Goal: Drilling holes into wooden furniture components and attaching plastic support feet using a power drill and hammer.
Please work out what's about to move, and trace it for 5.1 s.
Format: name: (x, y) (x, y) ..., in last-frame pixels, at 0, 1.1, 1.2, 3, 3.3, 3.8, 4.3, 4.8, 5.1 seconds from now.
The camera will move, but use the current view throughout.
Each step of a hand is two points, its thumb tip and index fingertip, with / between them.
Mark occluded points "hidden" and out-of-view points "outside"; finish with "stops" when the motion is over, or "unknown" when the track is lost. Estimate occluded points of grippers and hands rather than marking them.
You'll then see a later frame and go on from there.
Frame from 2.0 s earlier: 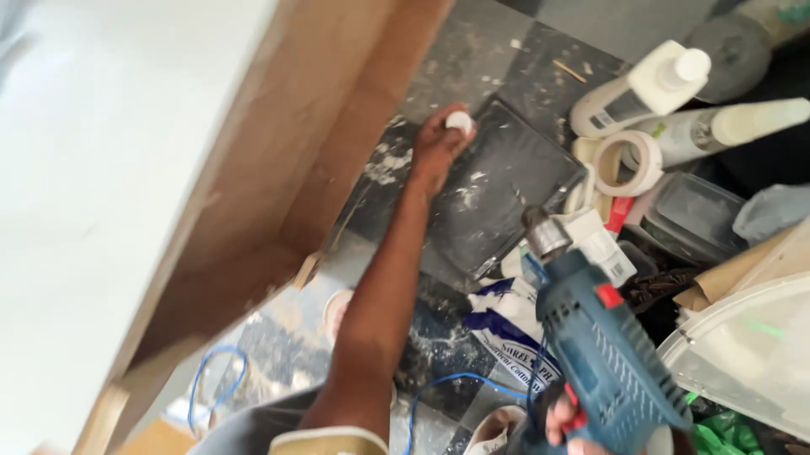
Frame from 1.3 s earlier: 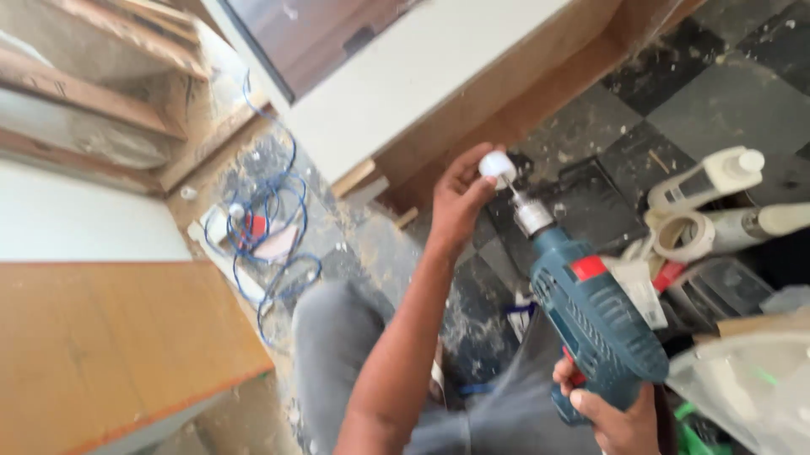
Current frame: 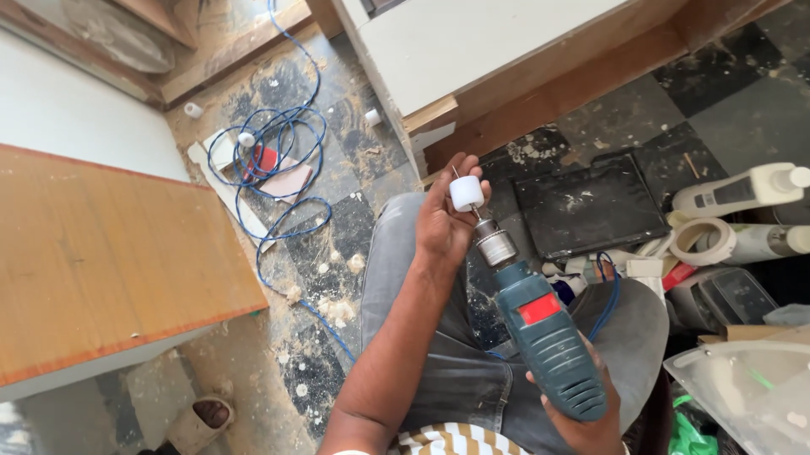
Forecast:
teal corded power drill: (542, 329) (520, 314) (519, 316) (503, 289) (502, 289) (504, 290) (517, 316) stops
white cylindrical plastic foot: (466, 193) (452, 173) (452, 175) (436, 152) (435, 152) (435, 150) (443, 169) stops
long metal screw: (456, 172) (443, 155) (442, 155) (440, 156) (439, 155) (438, 154) (444, 169) hidden hidden
left hand: (444, 172)/(460, 158) (431, 153)/(454, 153) (431, 155)/(455, 154) (495, 250)/(509, 255) stops
right hand: (545, 391)/(573, 339) (524, 347)/(529, 320) (518, 349)/(527, 318) unknown

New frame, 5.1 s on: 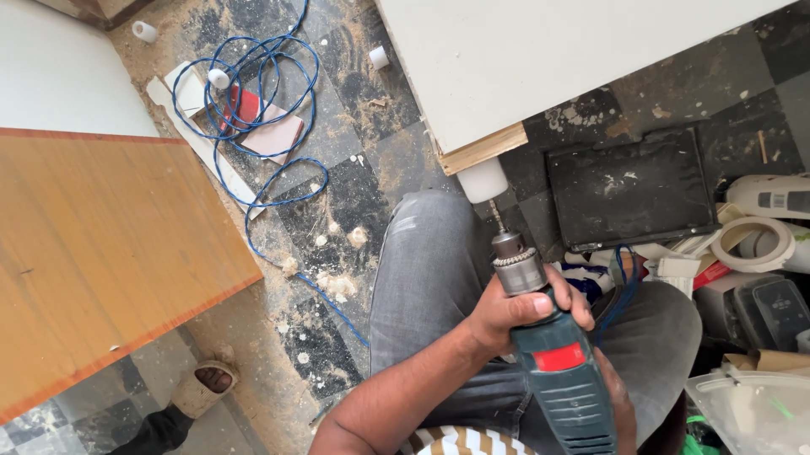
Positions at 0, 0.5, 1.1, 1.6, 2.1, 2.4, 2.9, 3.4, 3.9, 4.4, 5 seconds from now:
teal corded power drill: (552, 354) (550, 329) (541, 337) (551, 330) (547, 334) (543, 333) (544, 337) (580, 330) (568, 337) (638, 319) (599, 395)
left hand: (544, 304)/(558, 304) (539, 275)/(556, 276) (544, 254)/(543, 263) (541, 227)/(536, 264) (535, 252)/(543, 273) (535, 259)/(535, 275) (528, 263)/(540, 277) (459, 174)/(492, 160) (454, 159)/(487, 156) (539, 245)/(541, 242) (626, 339)/(614, 350)
right hand: (571, 381)/(591, 353) (563, 379)/(593, 331) (555, 389)/(594, 331) (570, 402)/(609, 318) (568, 388)/(601, 326) (594, 372)/(611, 340) (557, 390)/(596, 336) (585, 403)/(624, 344) (584, 407)/(617, 350) (610, 394)/(635, 354) (588, 425)/(642, 387)

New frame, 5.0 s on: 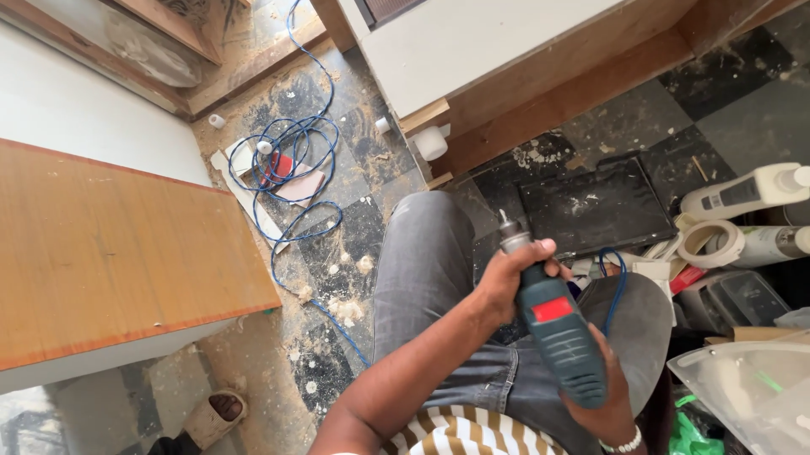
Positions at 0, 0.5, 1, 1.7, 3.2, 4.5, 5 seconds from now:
teal corded power drill: (554, 322) (511, 283) (483, 246) (496, 262) (587, 289) (472, 279) (479, 272)
left hand: (550, 245)/(546, 261) (498, 211)/(496, 223) (463, 167)/(462, 183) (473, 188)/(477, 202) (548, 82)/(543, 69) (388, 230)/(395, 225) (401, 224)/(406, 221)
right hand: (564, 378)/(600, 327) (528, 338)/(554, 280) (508, 295)/(523, 236) (515, 309)/(531, 253) (565, 344)/(572, 312) (492, 338)/(484, 305) (496, 331)/(488, 300)

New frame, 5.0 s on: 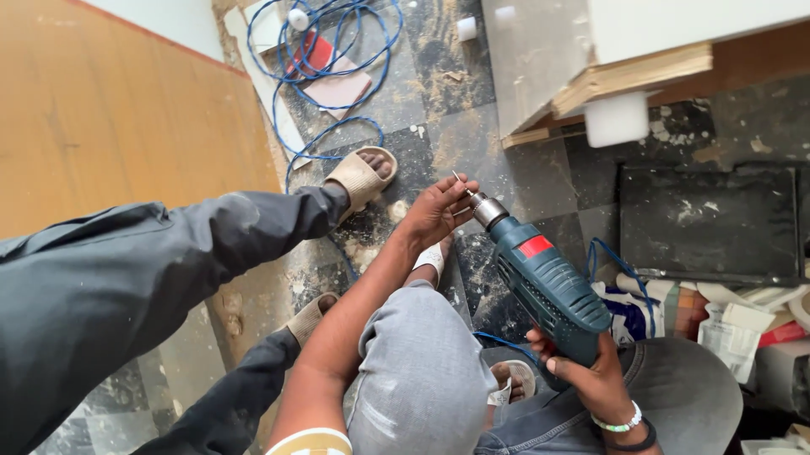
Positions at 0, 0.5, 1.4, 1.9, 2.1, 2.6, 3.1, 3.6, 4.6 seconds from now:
teal corded power drill: (547, 281) (542, 285) (517, 293) (569, 304) (588, 307) (627, 315) (605, 327) (605, 343) (577, 309)
white cylindrical plastic foot: (466, 28) (466, 28) (466, 28) (466, 28) (476, 20) (473, 120) (569, 170) (587, 195) (578, 201)
long metal screw: (459, 181) (459, 182) hidden hidden hidden hidden (582, 202) (588, 214) (563, 181)
left hand: (458, 185)/(464, 180) (457, 188)/(465, 182) (473, 190)/(487, 194) (470, 105)/(459, 96) (473, 45)/(473, 10) (473, 136)/(466, 121) (558, 156)/(569, 164) (568, 178)/(585, 186) (562, 192)/(583, 185)
right hand: (549, 362)/(547, 318) (550, 363)/(552, 314) (523, 344)/(547, 281) unknown

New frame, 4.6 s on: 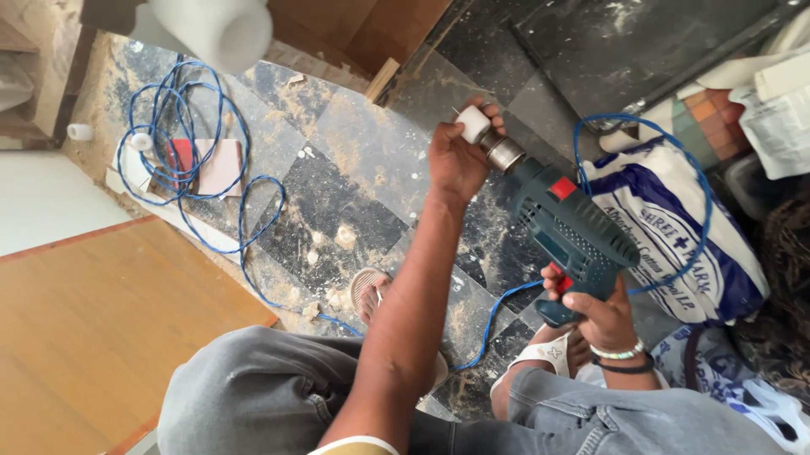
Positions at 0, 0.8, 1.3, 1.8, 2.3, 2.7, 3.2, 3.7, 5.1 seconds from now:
teal corded power drill: (567, 227) (504, 208) (496, 203) (492, 206) (496, 206) (497, 202) (504, 202) (522, 207) (537, 229)
white cylindrical plastic foot: (472, 124) (437, 129) (431, 127) (423, 133) (418, 133) (417, 127) (413, 145) (444, 135) (435, 139)
long metal screw: (456, 110) (414, 110) (409, 106) (408, 112) (405, 113) (404, 111) (399, 126) hidden hidden
left hand: (462, 122)/(481, 98) (421, 110)/(433, 105) (416, 107)/(428, 102) (427, 107)/(426, 105) (427, 110)/(425, 104) (426, 98)/(423, 98) (422, 112)/(421, 110) (425, 109)/(445, 107) (430, 124)/(441, 122)
right hand: (569, 299)/(564, 260) (513, 250)/(504, 243) (506, 242)/(496, 239) (498, 245)/(488, 239) (501, 246)/(493, 246) (500, 240)/(493, 239) (513, 240)/(505, 236) (527, 255)/(519, 242) (535, 283)/(531, 261)

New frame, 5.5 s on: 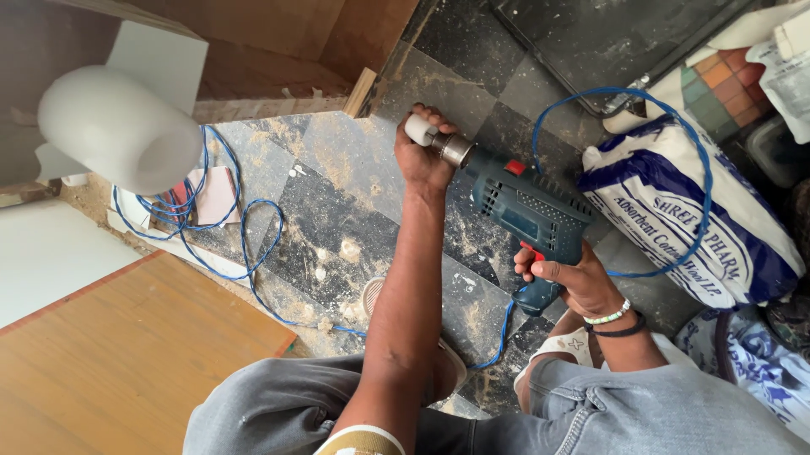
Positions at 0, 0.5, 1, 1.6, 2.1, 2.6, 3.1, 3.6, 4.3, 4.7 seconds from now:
teal corded power drill: (529, 210) (513, 204) (500, 205) (496, 200) (499, 195) (499, 192) (499, 193) (499, 196) (495, 193) (494, 191)
white cylindrical plastic foot: (420, 129) (420, 124) (413, 122) (411, 123) (412, 115) (409, 115) (407, 114) (393, 114) (392, 112) (387, 109)
left hand: (409, 114)/(417, 110) (400, 108)/(419, 101) (398, 107)/(414, 107) (398, 105)/(411, 109) (398, 99)/(414, 103) (395, 96)/(411, 102) (392, 94)/(409, 102) (412, 94)/(412, 94) (415, 94)/(415, 95) (412, 92)/(409, 86)
right hand: (535, 268)/(527, 246) (520, 260)/(509, 250) (507, 259)/(498, 249) (504, 245)/(498, 242) (508, 244)/(500, 238) (504, 243)/(498, 238) (500, 242)/(498, 237) (498, 246)/(496, 234) stops

